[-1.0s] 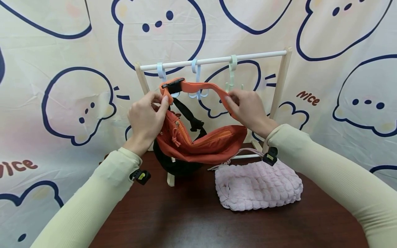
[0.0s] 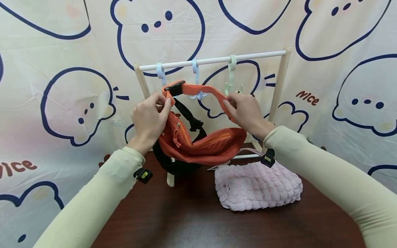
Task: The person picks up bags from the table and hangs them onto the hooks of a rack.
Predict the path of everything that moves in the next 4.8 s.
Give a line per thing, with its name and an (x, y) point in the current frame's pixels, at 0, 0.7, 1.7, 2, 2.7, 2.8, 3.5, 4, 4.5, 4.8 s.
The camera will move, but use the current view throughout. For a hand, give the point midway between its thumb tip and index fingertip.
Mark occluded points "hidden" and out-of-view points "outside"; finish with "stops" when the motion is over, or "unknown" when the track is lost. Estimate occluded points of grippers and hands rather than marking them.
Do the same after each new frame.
orange waist bag: (203, 146) (203, 148) (205, 151) (206, 152) (206, 154) stops
left hand: (164, 100) (167, 105) (173, 113) (175, 115) (177, 119) (178, 119) (181, 122) (183, 124) (186, 126) (188, 127)
right hand: (220, 102) (219, 104) (218, 109) (218, 109) (217, 111) (216, 111) (216, 114) (214, 116) stops

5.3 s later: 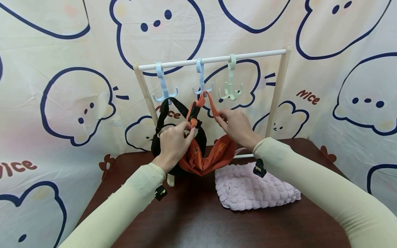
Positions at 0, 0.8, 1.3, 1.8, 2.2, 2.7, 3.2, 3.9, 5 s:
orange waist bag: (207, 154) (208, 153) (209, 153) (209, 153) (210, 151) (211, 151) (211, 149) (212, 145) (212, 143)
left hand: (188, 128) (191, 132) (192, 132) (192, 132) (192, 132) (191, 132) (191, 133) (192, 134) (195, 138)
right hand: (211, 117) (211, 117) (211, 117) (212, 117) (214, 116) (215, 115) (216, 114) (218, 113) (225, 124)

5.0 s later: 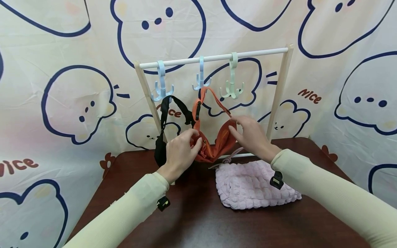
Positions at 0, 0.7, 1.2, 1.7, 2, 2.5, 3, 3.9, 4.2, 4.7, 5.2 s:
left hand: (196, 137) (203, 145) (208, 151) (214, 157) (215, 160) (217, 162) (219, 168) (224, 170) (226, 169) stops
right hand: (226, 123) (231, 133) (237, 138) (242, 142) (245, 145) (251, 146) (256, 148) (259, 154) (259, 155) (259, 158) (259, 159)

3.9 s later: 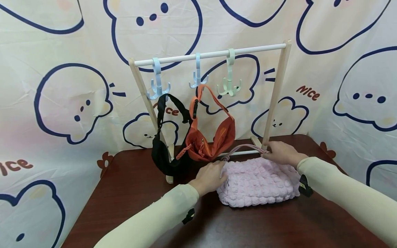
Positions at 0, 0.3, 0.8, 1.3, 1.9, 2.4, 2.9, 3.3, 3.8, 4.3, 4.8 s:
pink quilted handbag: (257, 182) (257, 182) (257, 182) (258, 183) (258, 192) (258, 197) (255, 207) (251, 215) (249, 218) (247, 221) (247, 221)
left hand: (222, 168) (225, 168) (228, 166) (227, 167) (226, 166) (224, 170) (217, 176) (214, 178) (210, 182) (207, 183) (206, 183)
right hand: (258, 152) (257, 153) (257, 156) (257, 157) (258, 159) (262, 166) (261, 173) (259, 178) (255, 179) (254, 181) (253, 184)

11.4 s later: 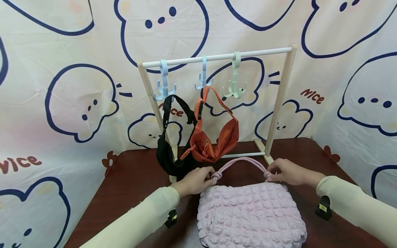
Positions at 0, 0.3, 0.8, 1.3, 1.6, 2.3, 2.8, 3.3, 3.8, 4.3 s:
pink quilted handbag: (251, 218) (251, 217) (251, 217) (252, 216) (252, 215) (253, 215) (254, 213) (254, 212) (253, 210) (252, 207)
left hand: (212, 180) (212, 179) (212, 178) (212, 177) (212, 176) (213, 175) (212, 174) (211, 173) (212, 171) (212, 169)
right hand: (261, 178) (262, 177) (262, 177) (263, 176) (264, 175) (266, 173) (266, 171) (267, 169) (268, 167) (269, 164)

